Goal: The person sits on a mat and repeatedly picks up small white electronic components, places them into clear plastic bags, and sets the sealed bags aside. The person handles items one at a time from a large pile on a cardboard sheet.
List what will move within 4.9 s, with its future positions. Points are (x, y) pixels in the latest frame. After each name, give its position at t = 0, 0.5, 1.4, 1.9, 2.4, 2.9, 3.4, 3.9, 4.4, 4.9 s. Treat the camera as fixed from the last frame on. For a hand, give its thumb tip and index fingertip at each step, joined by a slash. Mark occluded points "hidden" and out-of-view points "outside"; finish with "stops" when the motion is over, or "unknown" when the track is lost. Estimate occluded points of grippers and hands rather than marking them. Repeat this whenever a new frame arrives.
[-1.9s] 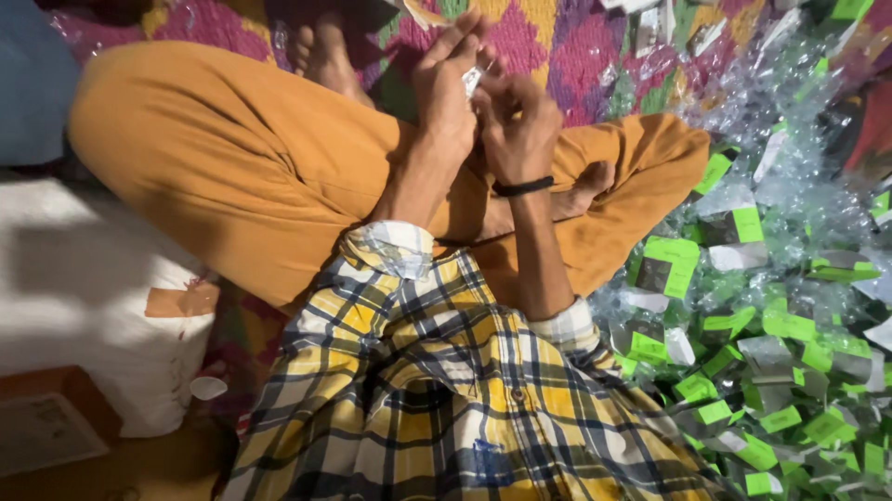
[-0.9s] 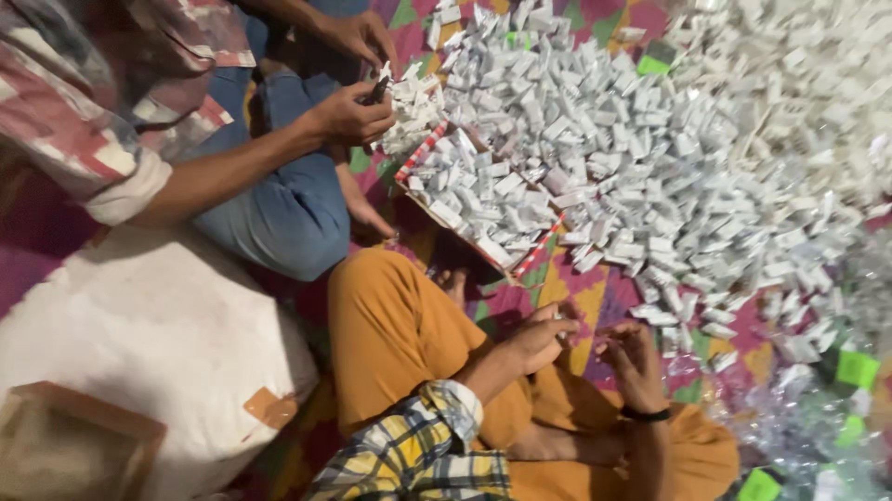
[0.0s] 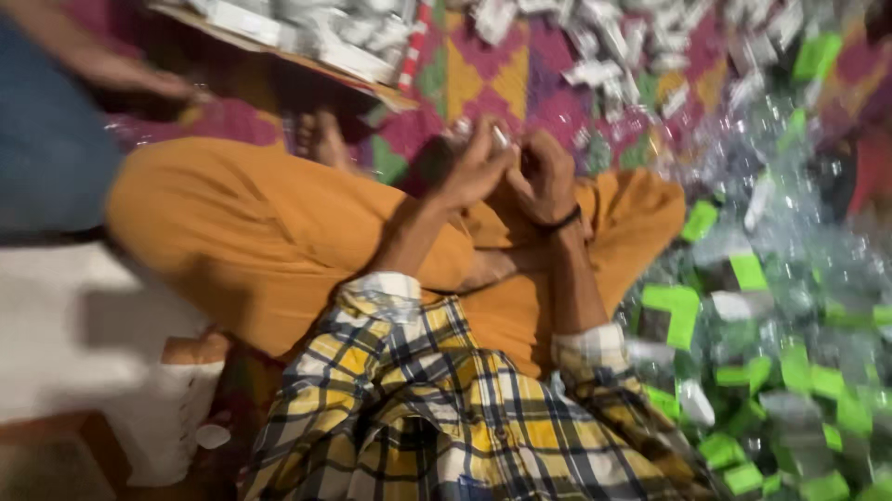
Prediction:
small white electronic component: (499, 138) (511, 125) (516, 143) (514, 156) (463, 130) (448, 115) (461, 132) (480, 139) (499, 147) (519, 154)
left hand: (511, 154)/(501, 137) (517, 127)/(515, 106) (525, 159)/(520, 136) (519, 165)/(527, 136) (475, 128)/(485, 126) (468, 117)/(469, 132) (461, 107)/(469, 121) (465, 106)/(467, 127) (525, 141)/(517, 142) (547, 144)/(522, 150)
right hand: (516, 163)/(519, 158) (563, 153)/(571, 145) (530, 157)/(536, 149) (572, 144)/(576, 147) (654, 137)/(674, 139) (629, 147)/(645, 128) (599, 152)/(607, 139) (593, 147)/(599, 146) (538, 167)/(546, 142) (543, 157)/(544, 157)

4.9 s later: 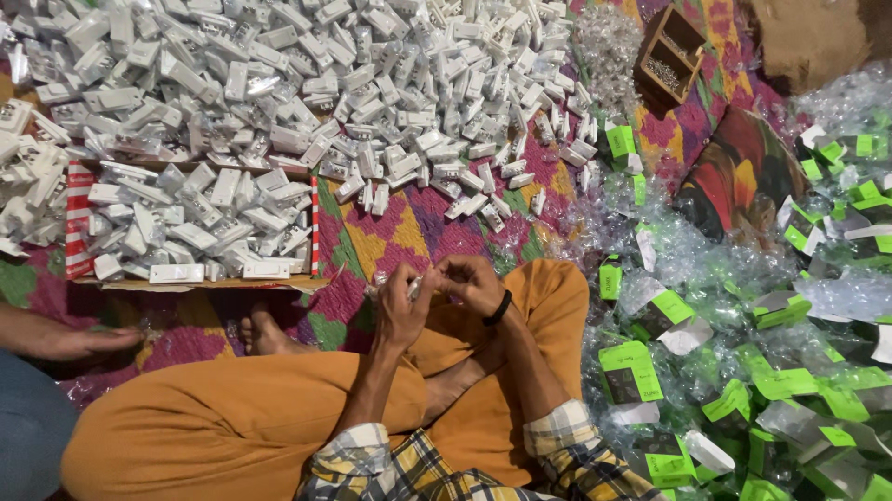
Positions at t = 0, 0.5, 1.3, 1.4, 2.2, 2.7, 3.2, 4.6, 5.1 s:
small white electronic component: (414, 288) (420, 291) hidden hidden (377, 196) hidden hidden hidden hidden
small white electronic component: hidden hidden hidden hidden hidden hidden hidden (355, 263) (377, 268)
left hand: (430, 274)/(416, 284) (438, 284)/(426, 277) (348, 273)/(346, 269) (348, 274)/(342, 269) (350, 270)/(346, 267) (350, 278)/(345, 273) (362, 269)/(357, 265) (343, 250)/(359, 233) (373, 263)/(349, 265)
right hand: (435, 282)/(436, 281) (444, 268)/(443, 269) (619, 240)/(634, 238) (604, 244)/(619, 240) (389, 201)/(396, 209) (425, 142)/(430, 117) (404, 184)/(403, 176) (413, 258)/(415, 220) (415, 260)/(400, 264)

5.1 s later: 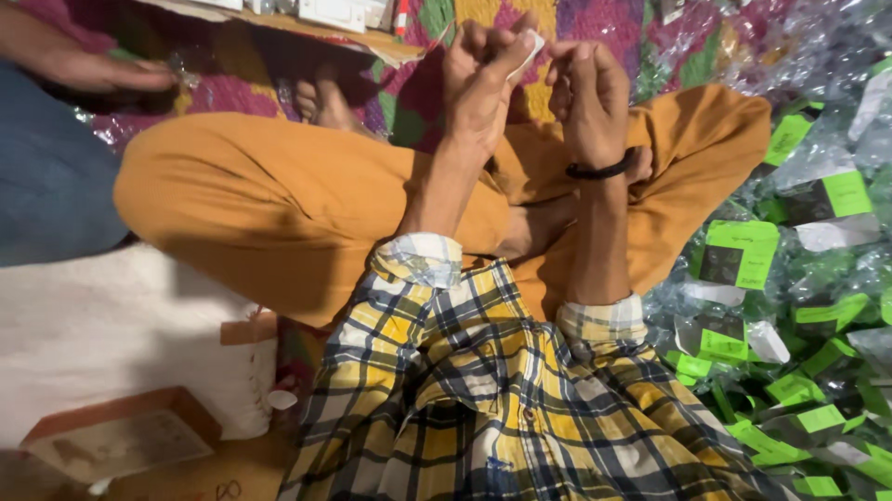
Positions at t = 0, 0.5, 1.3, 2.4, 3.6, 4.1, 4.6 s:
small white electronic component: (527, 53) (513, 53) (512, 65) hidden (529, 84) (550, 84) hidden
left hand: (524, 44)/(489, 39) (511, 38)/(493, 14) (522, 38)/(500, 3) (504, 64)/(494, 56) (523, 62)/(524, 48) (548, 69)/(552, 65) (566, 73)/(555, 73)
right hand: (586, 52)/(560, 53) (564, 64)/(572, 47) (533, 102)/(533, 66) (518, 116)/(515, 100) (558, 99)/(561, 81) (557, 98)/(558, 88) (567, 86)/(576, 83)

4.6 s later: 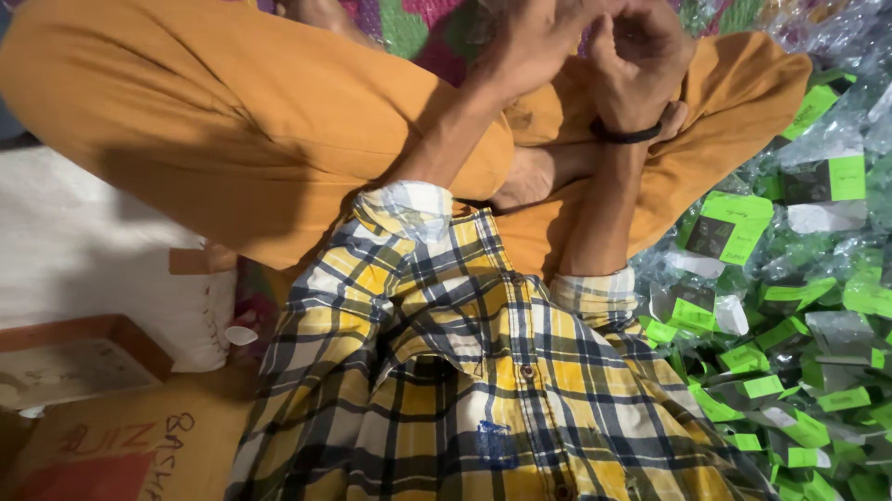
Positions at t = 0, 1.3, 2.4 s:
left hand: outside (586, 15)/(570, 19) (566, 0)/(560, 29)
right hand: (600, 12)/(611, 10) (629, 2)/(648, 23) (603, 26)/(618, 28)

